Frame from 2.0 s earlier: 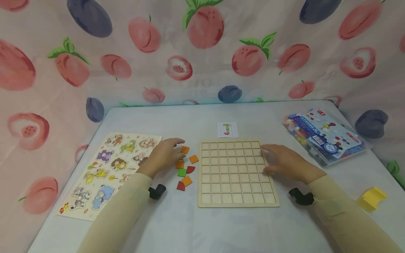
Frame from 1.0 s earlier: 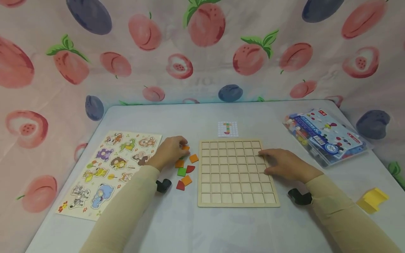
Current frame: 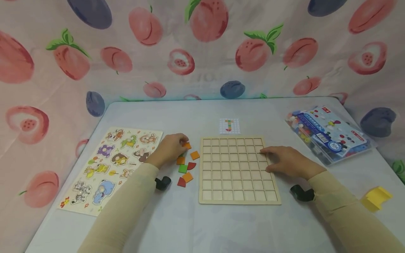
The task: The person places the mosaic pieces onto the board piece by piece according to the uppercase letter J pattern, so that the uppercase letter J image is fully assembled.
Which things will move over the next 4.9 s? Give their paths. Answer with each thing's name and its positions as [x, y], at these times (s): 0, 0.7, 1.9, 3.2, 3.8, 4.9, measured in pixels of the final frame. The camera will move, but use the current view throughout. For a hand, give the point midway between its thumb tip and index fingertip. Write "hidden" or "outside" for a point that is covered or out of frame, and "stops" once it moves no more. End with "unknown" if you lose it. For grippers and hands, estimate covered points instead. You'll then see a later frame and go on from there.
orange square mosaic tile: [187, 145] [188, 145] [214, 147] [223, 149] stops
left hand: [189, 145] [189, 145] [215, 145] [225, 147] [226, 147] [218, 146]

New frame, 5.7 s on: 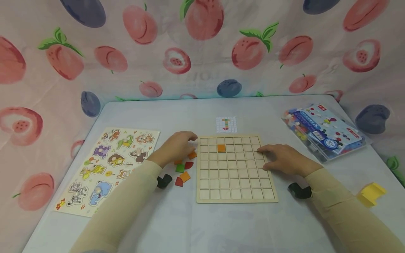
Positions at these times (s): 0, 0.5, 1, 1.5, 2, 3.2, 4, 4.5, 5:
green square mosaic tile: [177, 151] [177, 151] [177, 151] [177, 151] [177, 151] [189, 147] [201, 148] [209, 148] [213, 148]
left hand: [197, 143] [187, 145] [179, 149] [176, 149] [177, 150] [188, 147] [201, 146] [209, 146] [212, 146]

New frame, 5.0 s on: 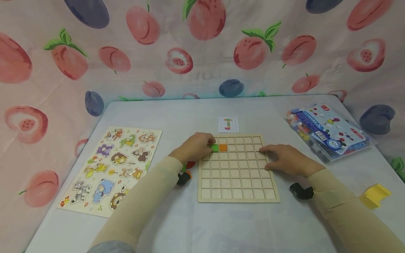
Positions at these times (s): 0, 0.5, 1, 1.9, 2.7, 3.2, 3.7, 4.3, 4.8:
green square mosaic tile: [215, 148] [216, 147] [218, 145] [230, 147] stops
left hand: [214, 146] [216, 145] [218, 144] [230, 144] [233, 145] [232, 146] [232, 145] [229, 144] [219, 141]

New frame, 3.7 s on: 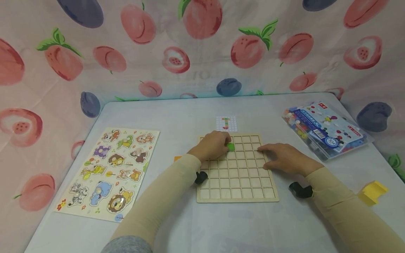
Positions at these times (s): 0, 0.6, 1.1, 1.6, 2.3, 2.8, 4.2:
left hand: [230, 145] [228, 143] [217, 141] [207, 142] [198, 145] [197, 149] [193, 152]

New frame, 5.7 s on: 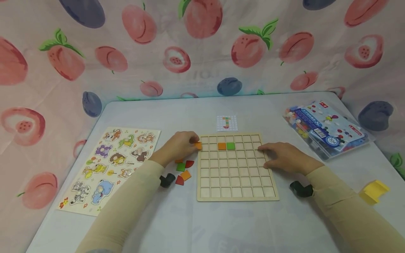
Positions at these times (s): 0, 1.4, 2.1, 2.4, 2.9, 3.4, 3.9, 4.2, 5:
orange square mosaic tile: [198, 145] [218, 146] [228, 146] [232, 145] [234, 146] [236, 146] [238, 146] stops
left hand: [200, 145] [220, 146] [230, 145] [234, 144] [235, 145] [237, 144] [239, 144] stops

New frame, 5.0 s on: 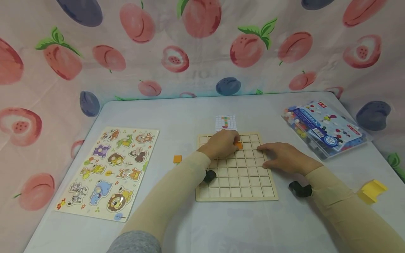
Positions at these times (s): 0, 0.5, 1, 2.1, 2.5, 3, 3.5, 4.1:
left hand: [240, 144] [240, 145] [240, 144] [237, 143] [231, 142] [222, 142] [215, 142] [204, 146]

